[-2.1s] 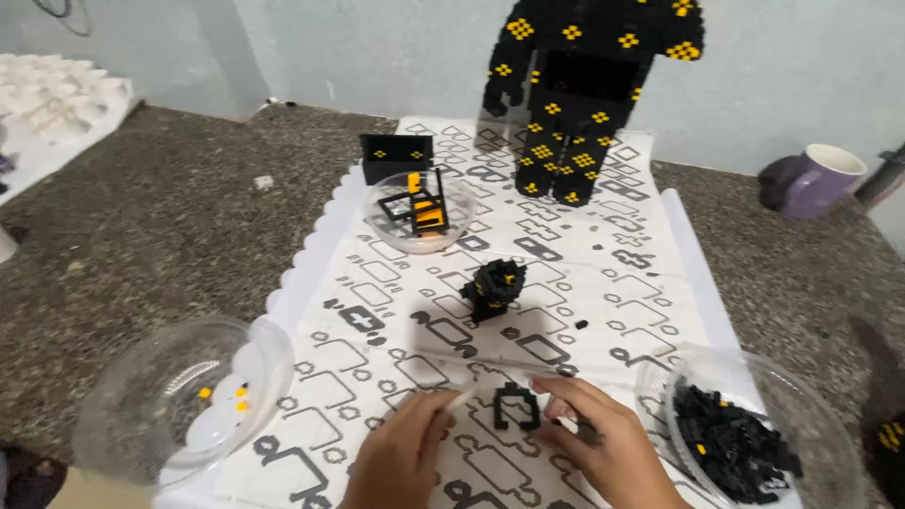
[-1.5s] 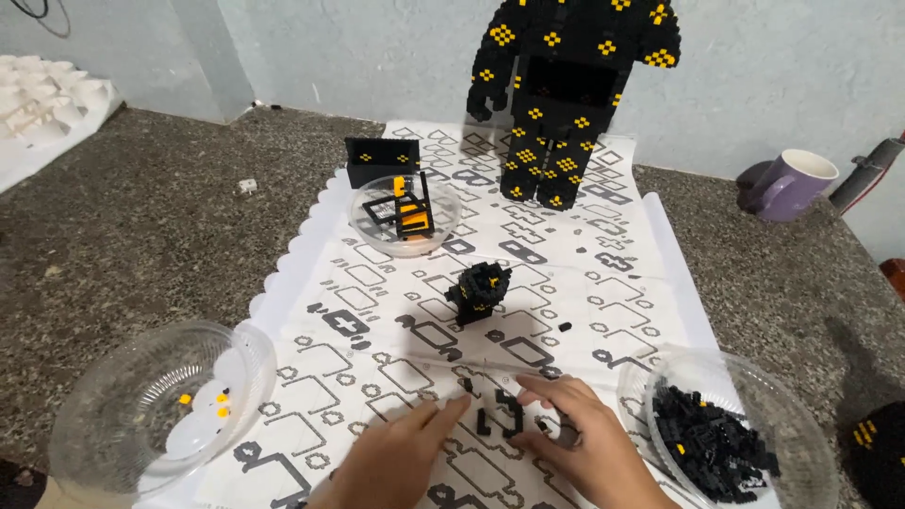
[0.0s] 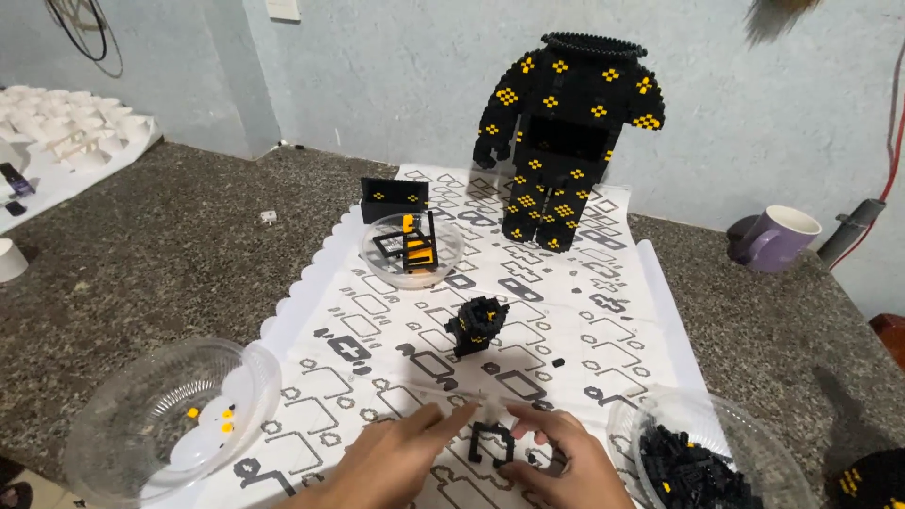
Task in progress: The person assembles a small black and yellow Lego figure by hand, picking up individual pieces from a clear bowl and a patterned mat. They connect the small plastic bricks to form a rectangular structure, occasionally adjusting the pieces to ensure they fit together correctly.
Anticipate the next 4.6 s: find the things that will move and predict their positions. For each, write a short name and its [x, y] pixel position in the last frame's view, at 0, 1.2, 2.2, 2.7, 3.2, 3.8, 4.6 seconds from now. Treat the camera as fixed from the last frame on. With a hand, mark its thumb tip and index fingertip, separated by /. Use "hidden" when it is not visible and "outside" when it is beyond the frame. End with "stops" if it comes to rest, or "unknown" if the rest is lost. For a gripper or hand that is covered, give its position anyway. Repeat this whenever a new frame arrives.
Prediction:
black rectangular brick frame: [492, 443] [489, 439] [508, 423] [507, 431] [513, 392] stops
small white plastic hammer tool: [485, 407] [374, 323] [374, 335] stops
left hand: [396, 459]/[473, 401] [338, 354]/[365, 326] [412, 476]/[413, 395] [429, 476]/[425, 404] [500, 389]/[507, 379] [493, 373]/[505, 363] [493, 376]/[503, 366]
right hand: [507, 465]/[506, 402] [502, 466]/[505, 411] [527, 449]/[524, 400] [521, 459]/[520, 406] [516, 425]/[539, 375] [531, 421]/[539, 391] [532, 421]/[540, 397]

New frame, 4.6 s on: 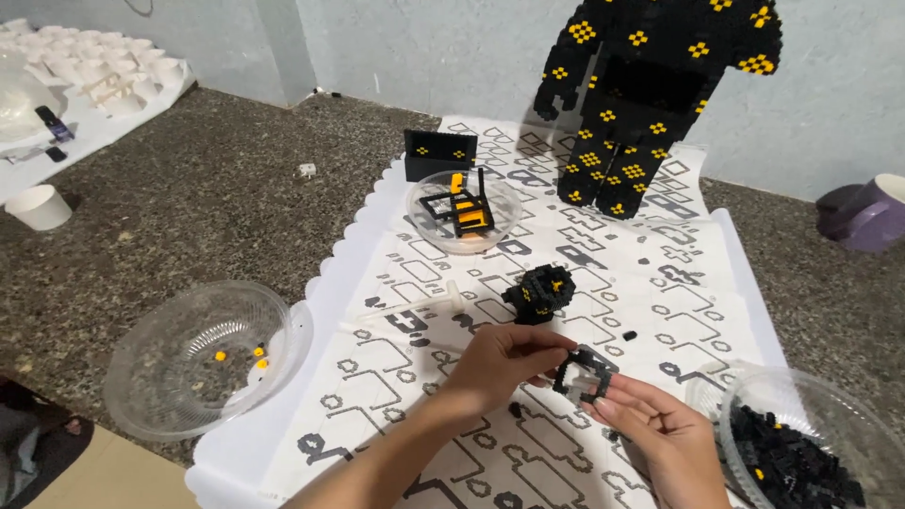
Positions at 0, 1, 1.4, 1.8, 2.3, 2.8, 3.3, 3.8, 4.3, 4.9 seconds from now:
black rectangular brick frame: [584, 373] [585, 376] [586, 376] [588, 375] [591, 371] [592, 375] [593, 374] [593, 372] [591, 374] [549, 400]
small white plastic hammer tool: [426, 301] [426, 301] [426, 301] [426, 301] [426, 301] [426, 301] [426, 301] [426, 301] [426, 301] [448, 300]
left hand: [562, 356]/[574, 346] [565, 357]/[575, 351] [566, 357]/[575, 353] [565, 353]/[572, 346] [570, 368]/[575, 356] [571, 369]/[571, 363] [572, 370]/[574, 361] [570, 364]/[576, 350] [570, 368]/[573, 354] [428, 334]/[437, 318]
right hand: [602, 407]/[608, 380] [608, 408]/[606, 383] [608, 406]/[606, 379] [609, 405]/[607, 379] [619, 398]/[616, 380] [607, 407]/[600, 381] [614, 406]/[602, 386] [629, 388]/[595, 376] [628, 385]/[591, 384] [570, 428]/[569, 380]

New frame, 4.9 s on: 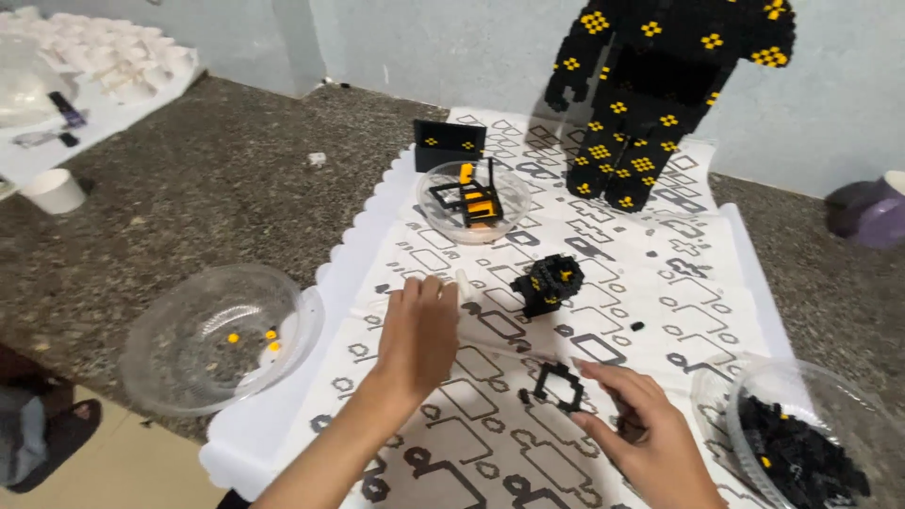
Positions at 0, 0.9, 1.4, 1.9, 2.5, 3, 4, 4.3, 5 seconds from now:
black rectangular brick frame: [557, 386] [567, 390] [564, 391] [566, 395] [568, 393] [574, 402] [643, 336] [650, 339] [569, 392]
small white plastic hammer tool: [458, 287] [564, 391] [559, 392] [540, 383] hidden hidden [408, 337] [408, 337] [444, 314]
left hand: [438, 319]/[447, 304] [513, 435]/[562, 382] [510, 439]/[551, 383] [499, 415]/[535, 381] [451, 338]/[498, 319] [548, 318]/[546, 236] [550, 303]/[536, 250] [545, 311]/[537, 256] [420, 334]/[418, 315]
right hand: [578, 414]/[577, 367] [577, 418]/[574, 368] [579, 421]/[577, 376] [577, 422]/[578, 370] [583, 421]/[583, 373] [578, 430]/[572, 373] [664, 375]/[656, 334] [673, 369]/[658, 338] [582, 417]/[578, 376]

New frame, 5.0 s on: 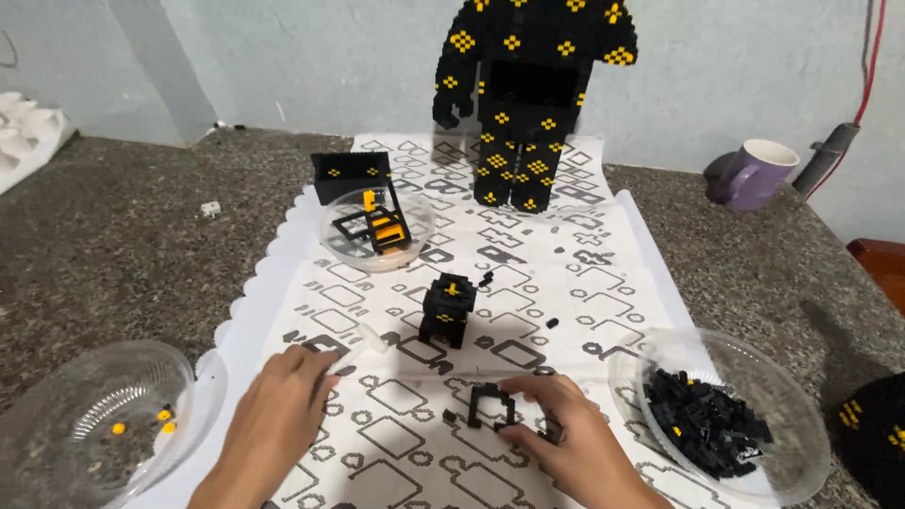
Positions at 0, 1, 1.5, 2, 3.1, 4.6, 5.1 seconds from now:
black rectangular brick frame: [491, 406] [494, 404] [495, 405] [481, 408] [483, 405] [432, 290] [427, 290]
small white plastic hammer tool: [355, 352] [418, 361] [393, 367] [369, 372] stops
left hand: [334, 377]/[331, 357] [389, 384]/[407, 358] [494, 405]/[483, 352] [481, 415]/[472, 365] [470, 431]/[483, 374] [427, 310]/[413, 271] [418, 307]/[413, 272]
right hand: [505, 428]/[498, 387] [507, 427]/[503, 382] [518, 444]/[518, 366] [608, 297]/[577, 254] [531, 388]/[511, 350] [513, 396]/[519, 348] [499, 387]/[516, 334]

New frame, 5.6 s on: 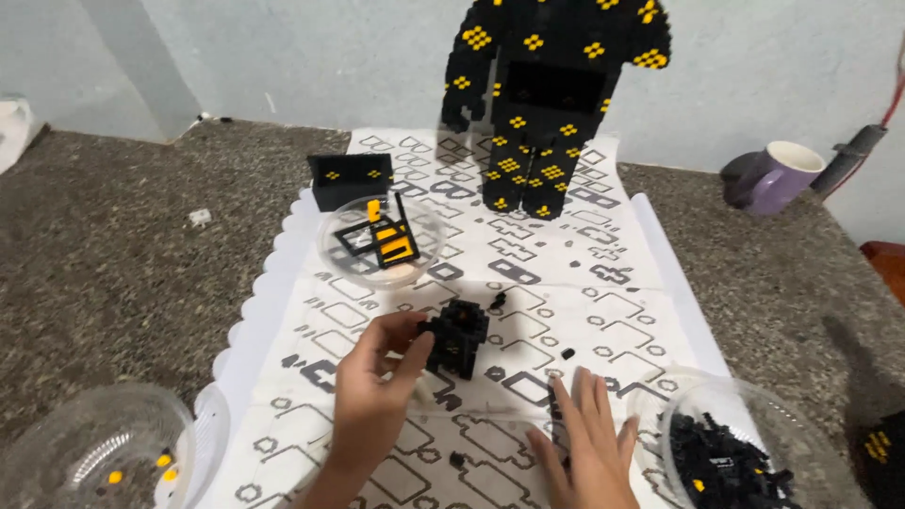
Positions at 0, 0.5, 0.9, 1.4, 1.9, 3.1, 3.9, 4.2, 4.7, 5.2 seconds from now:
black rectangular brick frame: [447, 339] [483, 381] [503, 391] [511, 403] [515, 397] [519, 401] [503, 391] stops
left hand: [430, 342]/[430, 325] [467, 377]/[465, 356] [481, 391]/[487, 369] [486, 425]/[485, 385] [493, 419]/[488, 418] [486, 426]/[496, 437] [481, 400]/[481, 424] stops
right hand: [533, 433]/[555, 374] [517, 488]/[506, 403] [526, 428]/[518, 414] [529, 423]/[530, 410] [536, 426]/[542, 403] [540, 424]/[534, 405] [654, 443]/[651, 425] [705, 472]/[713, 426] [672, 455]/[692, 435] [690, 439]/[703, 429]

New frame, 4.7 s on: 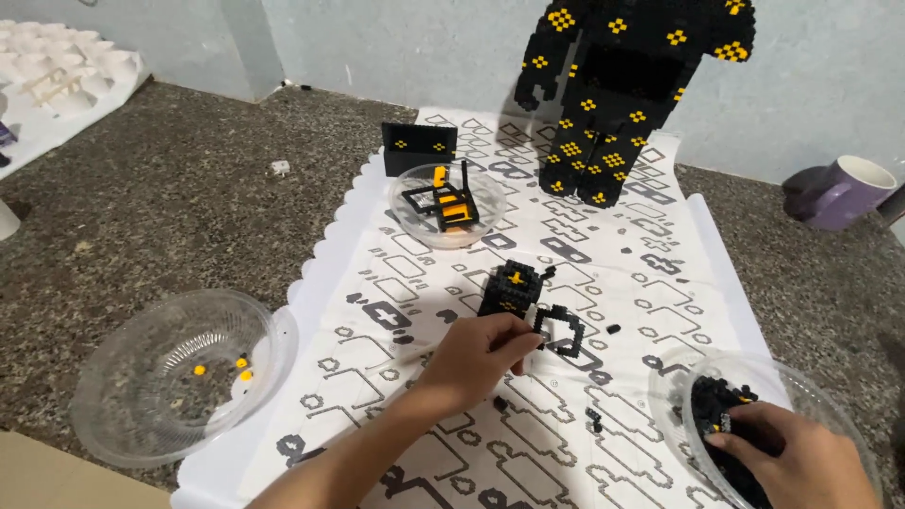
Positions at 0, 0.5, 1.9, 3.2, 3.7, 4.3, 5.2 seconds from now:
black rectangular brick frame: [559, 331] [557, 329] [559, 331] [561, 333] [540, 296] [542, 298] [569, 329]
left hand: [536, 336]/[535, 359] [535, 335]/[530, 361] [536, 336]/[530, 361] [538, 338]/[530, 364] [518, 311]/[523, 322] [522, 312]/[526, 323] [547, 339]/[542, 359]
right hand: [709, 434]/[731, 421] [728, 424]/[742, 419] [735, 428]/[737, 422] [735, 439]/[733, 418] [725, 439]/[717, 425] [737, 393]/[730, 373] [553, 397]/[550, 364]

